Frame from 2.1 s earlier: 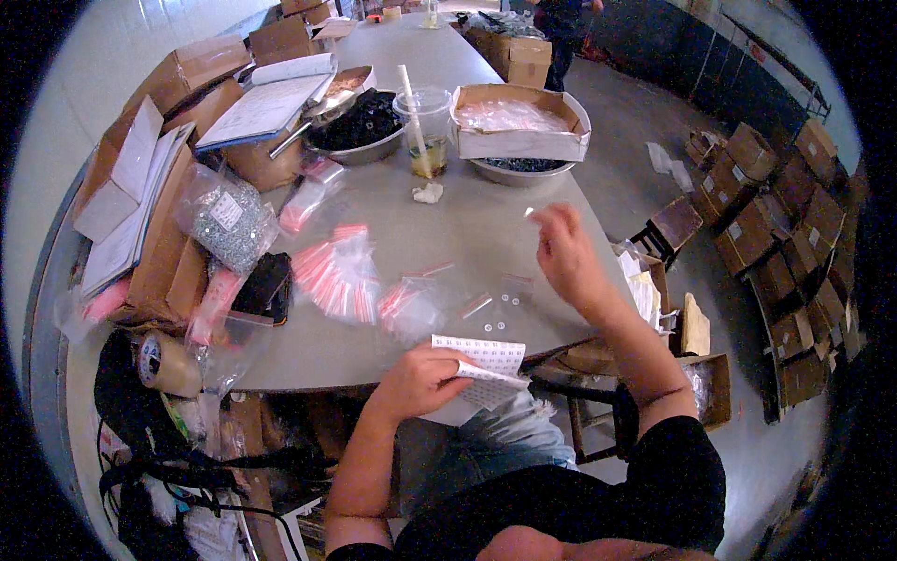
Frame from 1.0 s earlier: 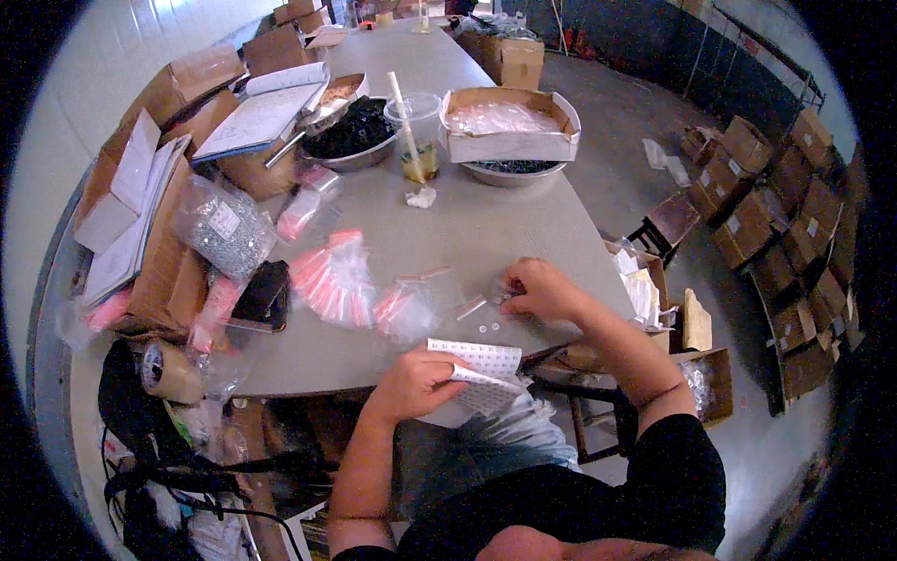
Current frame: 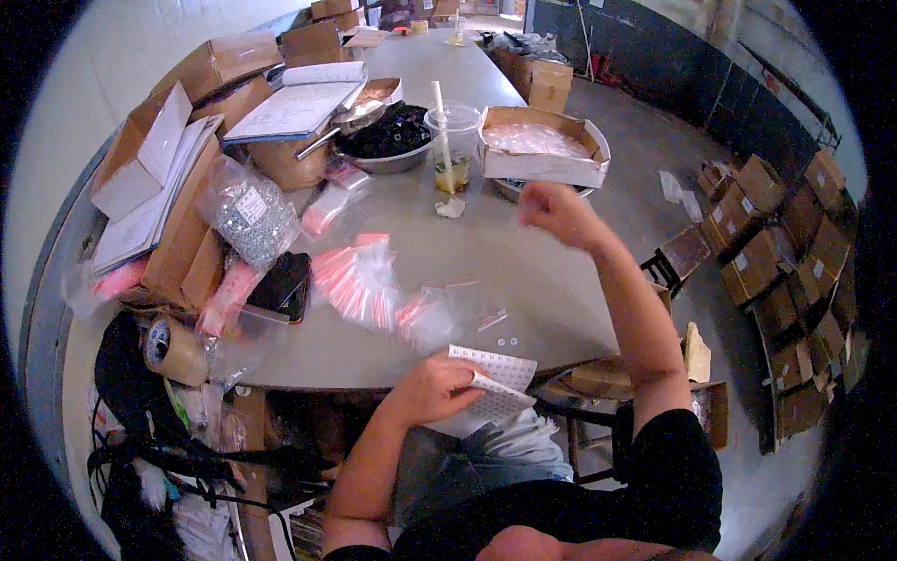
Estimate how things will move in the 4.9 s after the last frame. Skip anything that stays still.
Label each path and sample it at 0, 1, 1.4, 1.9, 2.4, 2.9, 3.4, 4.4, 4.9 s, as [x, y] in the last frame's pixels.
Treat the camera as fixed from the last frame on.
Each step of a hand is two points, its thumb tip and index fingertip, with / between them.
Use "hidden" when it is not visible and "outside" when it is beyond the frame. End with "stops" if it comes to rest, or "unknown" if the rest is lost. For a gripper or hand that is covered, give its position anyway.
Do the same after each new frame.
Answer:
white sticker label sheet: [492, 384] [494, 384] [498, 390] [488, 390] [458, 386] [471, 383] stops
large pile of red-striped zip bags: [356, 280] [356, 280] [356, 280] [344, 252] [350, 263] stops
small pile of red-striped zip bags: [429, 317] [429, 317] [425, 314] [351, 268] [411, 296] stops
small clear zip bags with washers: [527, 208] [566, 129] hidden hidden hidden hidden hidden hidden hidden
small clear zip bag with washer: hidden hidden hidden hidden hidden [513, 288] [513, 288] [501, 282] [533, 291]
left hand: [480, 395]/[462, 392] [481, 395]/[475, 387] [480, 409]/[474, 403] [469, 413]/[469, 409] [443, 393]/[445, 382] [463, 379]/[460, 369] [466, 381]/[465, 372] [471, 376]/[466, 370] [464, 370]/[458, 362]
right hand: [525, 218]/[529, 209] [563, 145]/[569, 139] [462, 345]/[424, 312] [339, 299]/[331, 262] [460, 345]/[447, 299] [479, 344]/[472, 333] [478, 348]/[478, 339] [497, 289]/[497, 272] [466, 300]/[469, 289]

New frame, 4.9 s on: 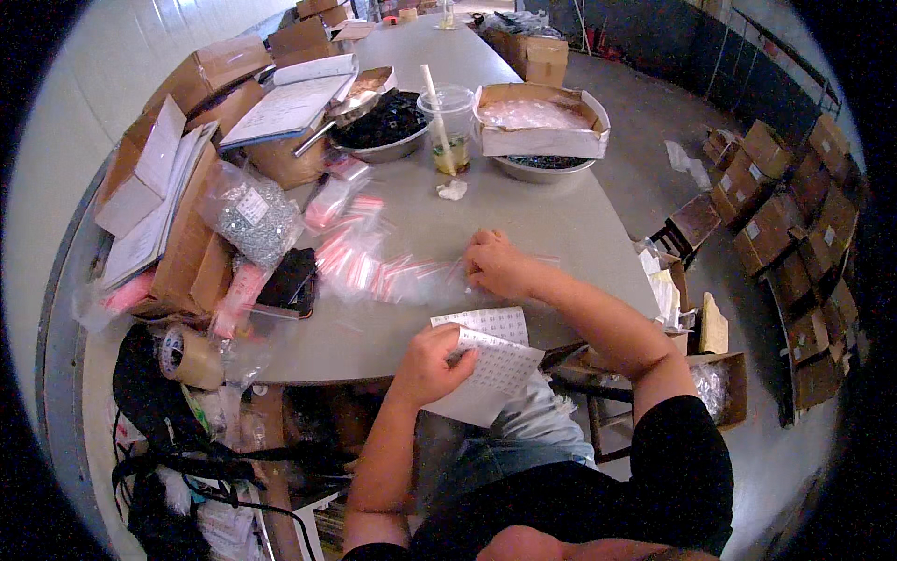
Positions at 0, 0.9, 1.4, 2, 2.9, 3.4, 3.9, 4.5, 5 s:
small clear zip bag with washer: [540, 268] [540, 268] [541, 268] [489, 272] [485, 271] [546, 102] hidden hidden hidden
small clear zip bag with washer: hidden hidden hidden hidden hidden [480, 275] [482, 273] [570, 108] hidden
left hand: [475, 353]/[468, 346] [470, 340]/[460, 338] [468, 344]/[457, 344] [474, 347]/[459, 347] [483, 364]/[462, 363] [477, 347]/[463, 344] [478, 350]/[458, 353] [475, 345]/[456, 347] [474, 342]/[470, 332]
right hand: [473, 282]/[475, 272] [522, 302]/[523, 293] [538, 257]/[535, 241] [490, 290]/[495, 275] [499, 284]/[491, 264] [547, 103]/[548, 88] [489, 273]/[490, 251] [569, 104]/[586, 88] [479, 329]/[472, 316]

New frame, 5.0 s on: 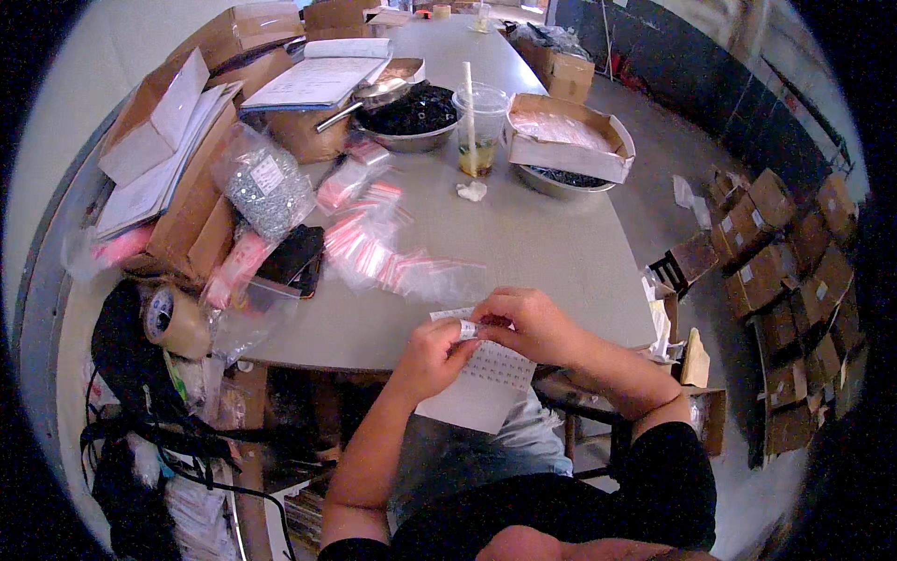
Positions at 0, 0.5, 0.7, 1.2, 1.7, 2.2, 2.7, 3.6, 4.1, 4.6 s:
small clear zip bags with washers: hidden hidden [466, 279] [465, 272] [458, 270] [452, 264] [473, 266] [483, 265] [471, 262] [482, 257]
left hand: [478, 344]/[475, 334] [477, 343]/[467, 337] [480, 346]/[468, 342] [482, 347]/[464, 346] [485, 348]/[465, 347] [485, 353]/[469, 350] stops
right hand: [486, 332]/[480, 318] [488, 334]/[492, 327] [487, 293]/[490, 288] [477, 267]/[468, 252] [469, 267]/[463, 251] [457, 270]/[460, 259] [472, 325]/[465, 313] [491, 257]/[486, 240] [468, 259]/[474, 249] [478, 264]/[473, 237]

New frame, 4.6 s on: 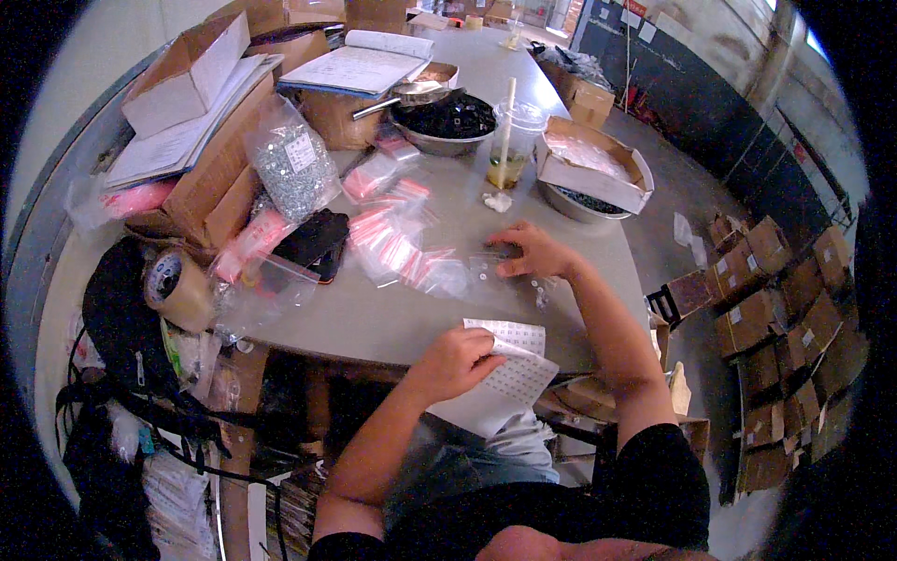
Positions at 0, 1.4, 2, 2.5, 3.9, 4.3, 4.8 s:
small clear zip bags with washers: [502, 266] [608, 168] hidden hidden hidden hidden hidden
right hand: [495, 272]/[493, 246] [571, 178]/[581, 179] [500, 336]/[498, 320] [499, 321]/[502, 309] [513, 266]/[521, 257] [506, 259]/[513, 252] [587, 159]/[594, 160]

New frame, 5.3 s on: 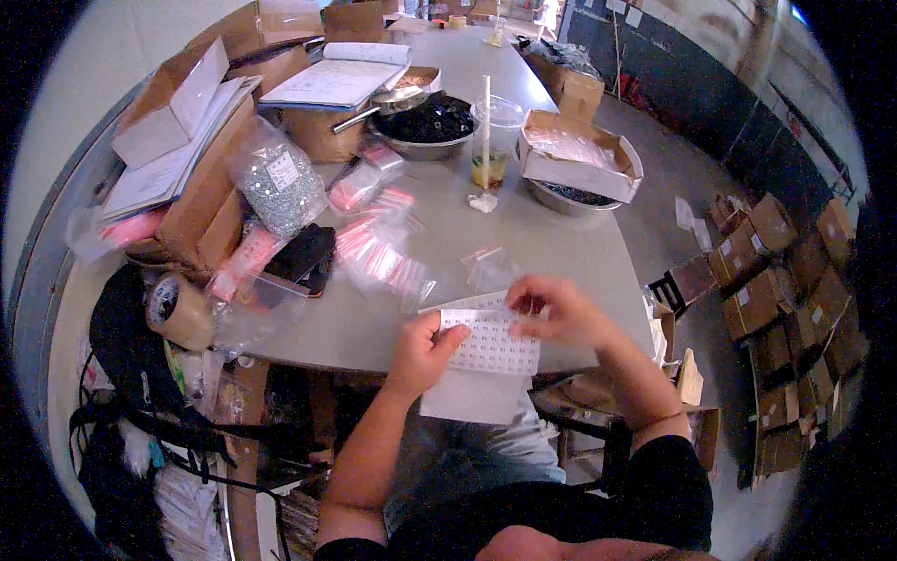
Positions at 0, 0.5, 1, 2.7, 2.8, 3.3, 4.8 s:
white sticker label sheet: [481, 356] [478, 362] [477, 367] [479, 381] [480, 381] [480, 380] [484, 373]
small clear zip bag with washer: [489, 268] [489, 268] [489, 268] [492, 263] [504, 250] [501, 261] [515, 260]
left hand: [466, 332]/[466, 327] [471, 347]/[470, 337] [472, 346]/[468, 337] [479, 354]/[475, 341] [480, 355]/[476, 341] [479, 352]/[472, 342] [474, 357]/[472, 348]
right hand: [516, 318]/[518, 295] [509, 349]/[517, 343] [517, 336]/[519, 327] [494, 270]/[496, 247] [513, 252]/[519, 234] [505, 266]/[508, 262] [509, 339]/[504, 313]

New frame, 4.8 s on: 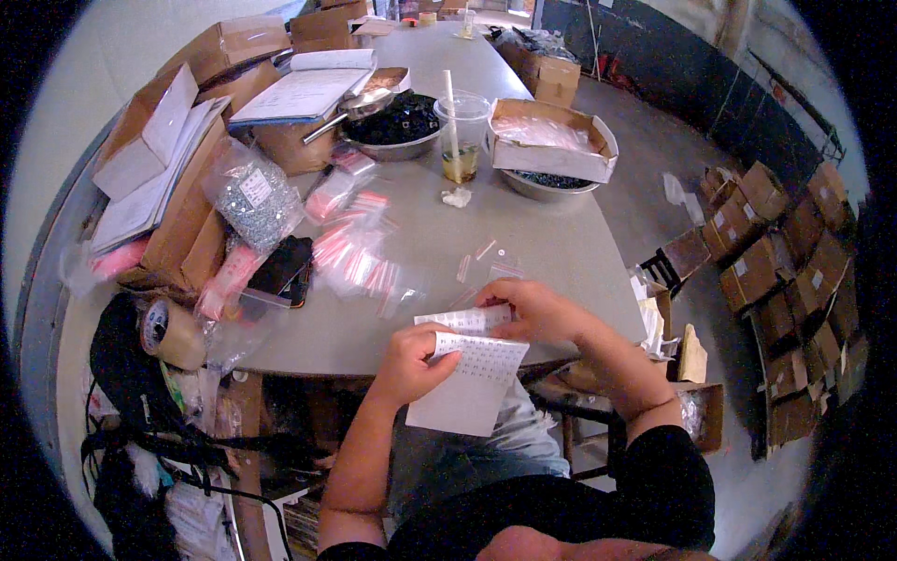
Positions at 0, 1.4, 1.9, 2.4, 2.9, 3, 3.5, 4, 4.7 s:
small clear zip bag with washer: [492, 254] [492, 254] [492, 254] [490, 255] [496, 250] [494, 250] [500, 254] [516, 281] [477, 294]
left hand: [457, 354]/[455, 345] [466, 371]/[452, 368] [465, 370]/[464, 361] [464, 372]/[463, 360] [467, 370]/[463, 362] [466, 371]/[464, 362] [467, 370]/[466, 361] [467, 371]/[464, 363] [466, 376]/[456, 370]
right hand: [492, 333]/[485, 307] [507, 338]/[506, 331] [494, 290]/[488, 271] [501, 283]/[497, 265] [507, 254]/[512, 248] [501, 253]/[507, 247] [499, 251]/[503, 238] [518, 293]/[524, 279] [476, 296]/[476, 285]

